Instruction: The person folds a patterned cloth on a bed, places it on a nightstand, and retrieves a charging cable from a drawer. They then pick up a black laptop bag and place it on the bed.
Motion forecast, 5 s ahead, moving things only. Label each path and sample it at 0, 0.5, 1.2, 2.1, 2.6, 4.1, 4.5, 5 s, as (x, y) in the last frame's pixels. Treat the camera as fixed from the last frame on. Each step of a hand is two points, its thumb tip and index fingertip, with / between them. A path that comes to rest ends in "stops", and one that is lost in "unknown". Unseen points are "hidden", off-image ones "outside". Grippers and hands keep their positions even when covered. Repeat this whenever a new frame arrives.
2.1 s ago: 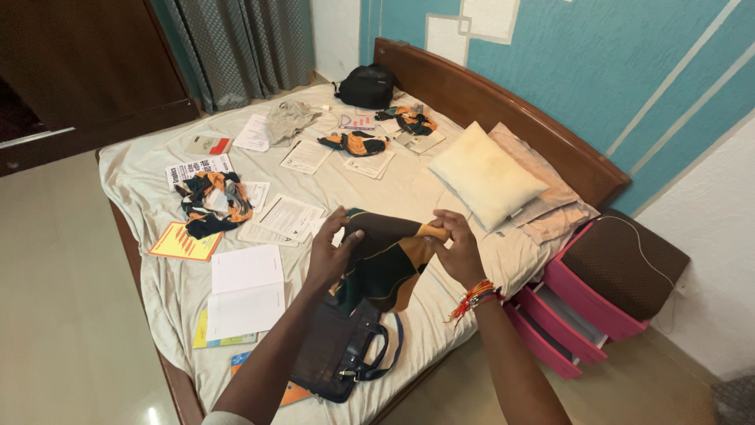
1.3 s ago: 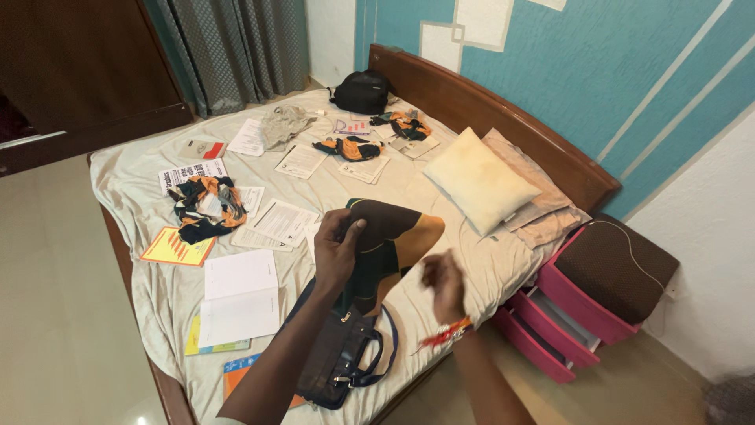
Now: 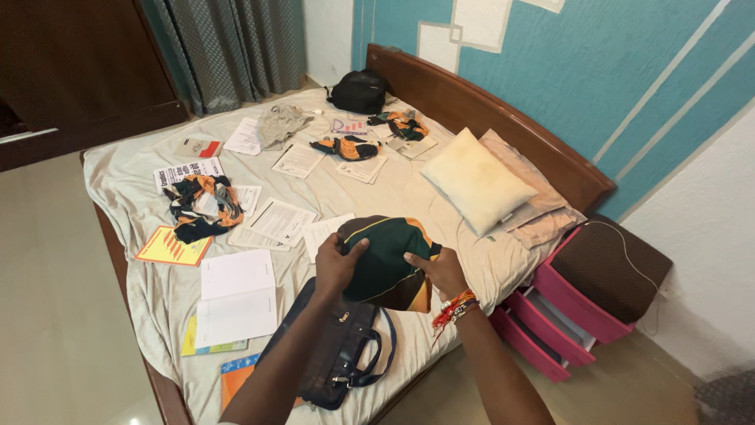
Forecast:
green, brown and orange patterned cloth: (385, 260) (387, 253) (380, 258) (369, 286) (373, 288) (398, 285) (415, 289) (474, 312)
left hand: (367, 244)/(351, 242) (363, 245)/(352, 226) (359, 263)/(350, 240) (361, 269)/(356, 266) (358, 274)/(357, 266) (379, 286)/(379, 272) (396, 285)/(397, 273) (455, 300)/(453, 287)
right hand: (407, 258)/(409, 254) (411, 252)/(439, 226) (407, 263)/(416, 247) (374, 264)/(377, 236) (397, 269)/(393, 243) (444, 271)/(421, 271) (446, 280)/(443, 276) (513, 313)/(505, 315)

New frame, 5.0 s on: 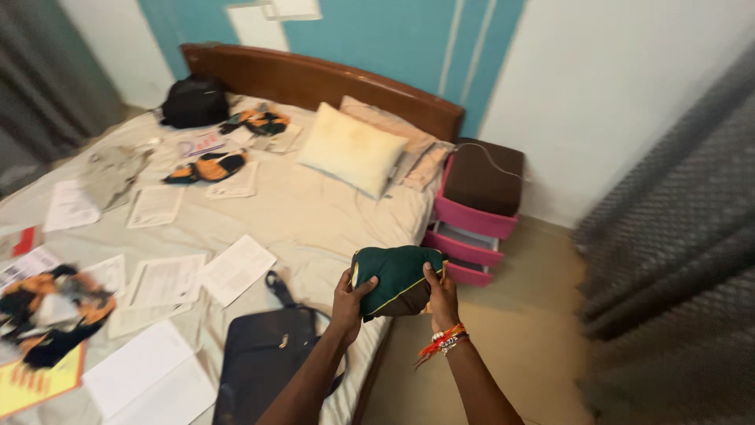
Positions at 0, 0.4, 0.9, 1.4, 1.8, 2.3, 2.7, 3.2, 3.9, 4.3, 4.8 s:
green, brown and orange patterned cloth: (396, 280) (463, 269) (526, 246) (510, 211) (502, 195) (514, 175) (504, 158) (483, 173) (476, 182) stops
left hand: (375, 279)/(369, 268) (446, 261)/(441, 253) (514, 234)/(510, 230) (498, 194)/(497, 196) (487, 176)/(484, 178) (496, 165)/(494, 167) (486, 151)/(483, 151) (468, 168)/(464, 168) (465, 175)/(460, 172) (463, 179)/(456, 172) (460, 175)/(452, 172)
right hand: (427, 264)/(422, 267) (499, 258)/(492, 257) (565, 234)/(556, 236) (545, 202)/(542, 208) (534, 185)/(532, 191) (538, 166)/(541, 170) (528, 143)/(528, 146) (503, 161)/(506, 169) (492, 176)/(493, 183) (487, 177)/(490, 185) (485, 178)/(488, 184)

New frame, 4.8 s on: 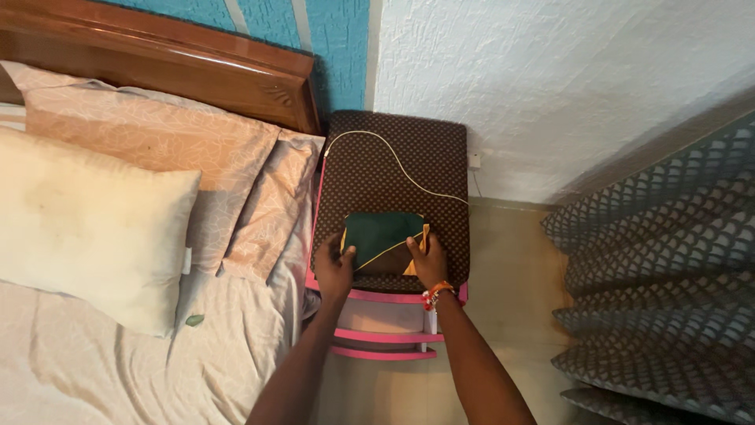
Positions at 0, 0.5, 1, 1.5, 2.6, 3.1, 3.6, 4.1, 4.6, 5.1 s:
green, brown and orange patterned cloth: (385, 243) (372, 215) stops
pink plastic drawer: (382, 322) (382, 322) (388, 320) (394, 297) hidden hidden hidden hidden hidden hidden
pink plastic drawer: (382, 349) (382, 349) (382, 349) (382, 349) (392, 337) (397, 325) (400, 298) hidden hidden hidden
left hand: (350, 248)/(336, 237) (343, 323)/(339, 324) (343, 315)/(354, 324) (344, 300)/(356, 302) (345, 337)/(345, 356) (352, 327)/(364, 331) (382, 304)/(349, 296) (388, 297)/(370, 250) (381, 337)/(370, 273) (490, 318)/(490, 243)
right hand: (408, 239)/(417, 243) (423, 332)/(426, 340) (432, 321)/(422, 337) (450, 300)/(429, 306) (447, 328)/(428, 339) (447, 322)/(422, 329) (432, 305)/(460, 299) (424, 293)/(453, 253) (440, 332)/(481, 294) (552, 322)/(589, 274)

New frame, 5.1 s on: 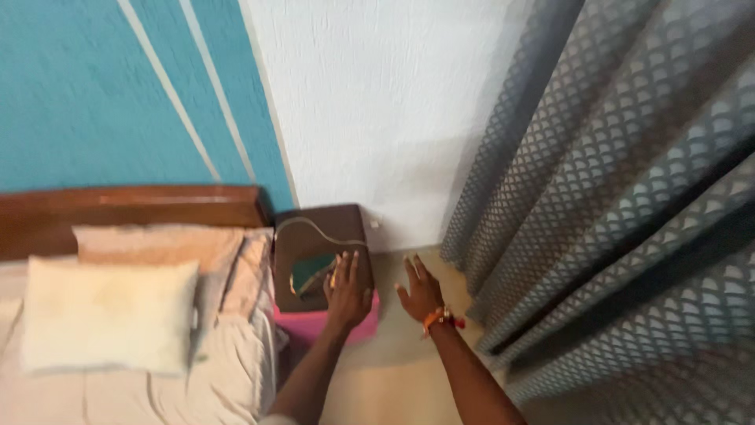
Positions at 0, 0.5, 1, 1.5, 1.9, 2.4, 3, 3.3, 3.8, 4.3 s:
white charger with cable: (329, 237) (329, 237) (329, 237) (329, 237) (329, 237) (329, 237) (329, 237) (329, 237) (329, 237) (386, 222)
left hand: (367, 289)/(352, 252) (401, 287)/(382, 252) (377, 251)/(358, 226) (374, 237)/(355, 217) (377, 237)/(353, 224) (373, 245)/(348, 237) (373, 242)/(353, 233) (386, 241)/(373, 227) (391, 241)/(382, 226) (360, 233)/(345, 229)
right hand: (398, 284)/(406, 257) (425, 276)/(427, 247) (399, 241)/(399, 219) (399, 222)/(399, 204) (398, 213)/(391, 196) (390, 220)/(381, 203) (401, 228)/(400, 216) (406, 220)/(408, 211) (385, 234)/(390, 233) (378, 232)/(382, 241)

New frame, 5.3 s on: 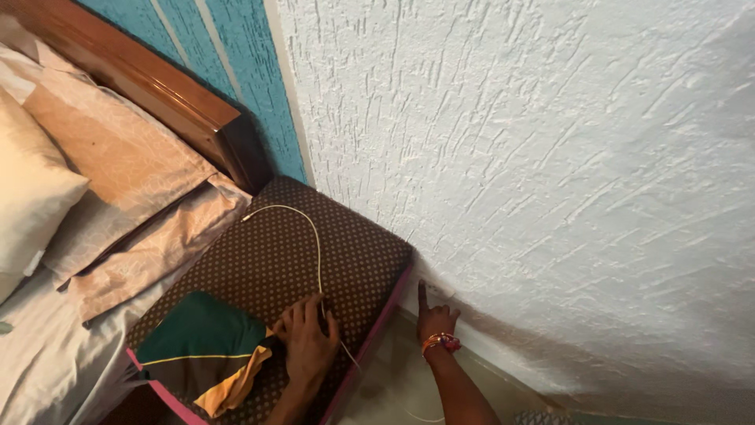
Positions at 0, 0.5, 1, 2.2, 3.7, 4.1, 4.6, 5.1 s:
white charger with cable: (344, 348) (414, 306) (359, 371) hidden hidden hidden hidden hidden
left hand: (329, 315)/(317, 296) (329, 307)/(327, 294) (260, 295)/(266, 281) (42, 298)/(189, 277) outside outside outside unknown
right hand: (428, 314)/(423, 280) (403, 303)/(423, 275) (389, 286)/(400, 271) (85, 423)/(153, 239) outside outside (59, 149)/(117, 180) (16, 271)/(80, 257)

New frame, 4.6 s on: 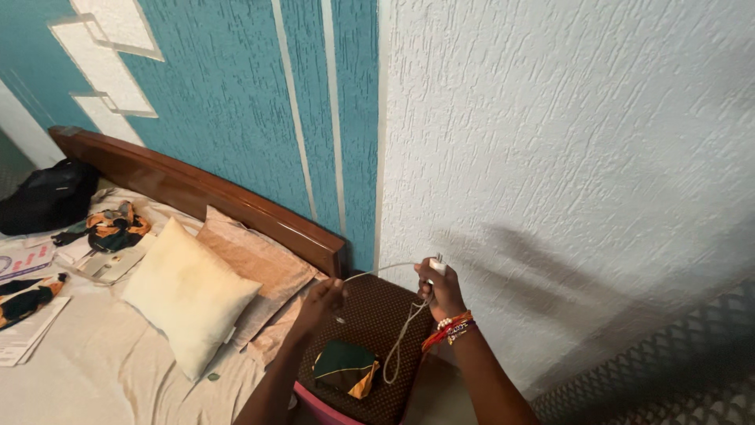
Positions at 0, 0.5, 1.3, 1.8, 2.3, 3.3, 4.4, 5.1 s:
white charger with cable: (433, 272) (397, 294) (382, 309) (396, 269) (405, 253) (377, 300) (365, 322) (382, 291)
left hand: (338, 281)/(344, 295) (342, 252)/(355, 242) (359, 275)/(363, 249) (355, 293)/(368, 296) (342, 276)/(344, 296) (299, 251)/(307, 235) (340, 255)/(347, 241) (358, 278)/(363, 289)
right hand: (417, 267)/(424, 271) (382, 298)/(390, 294) (377, 323)/(376, 304) (379, 278)/(387, 271) (384, 254)/(398, 251) (369, 302)/(368, 282) (357, 332)/(356, 310) (363, 292)/(372, 281)

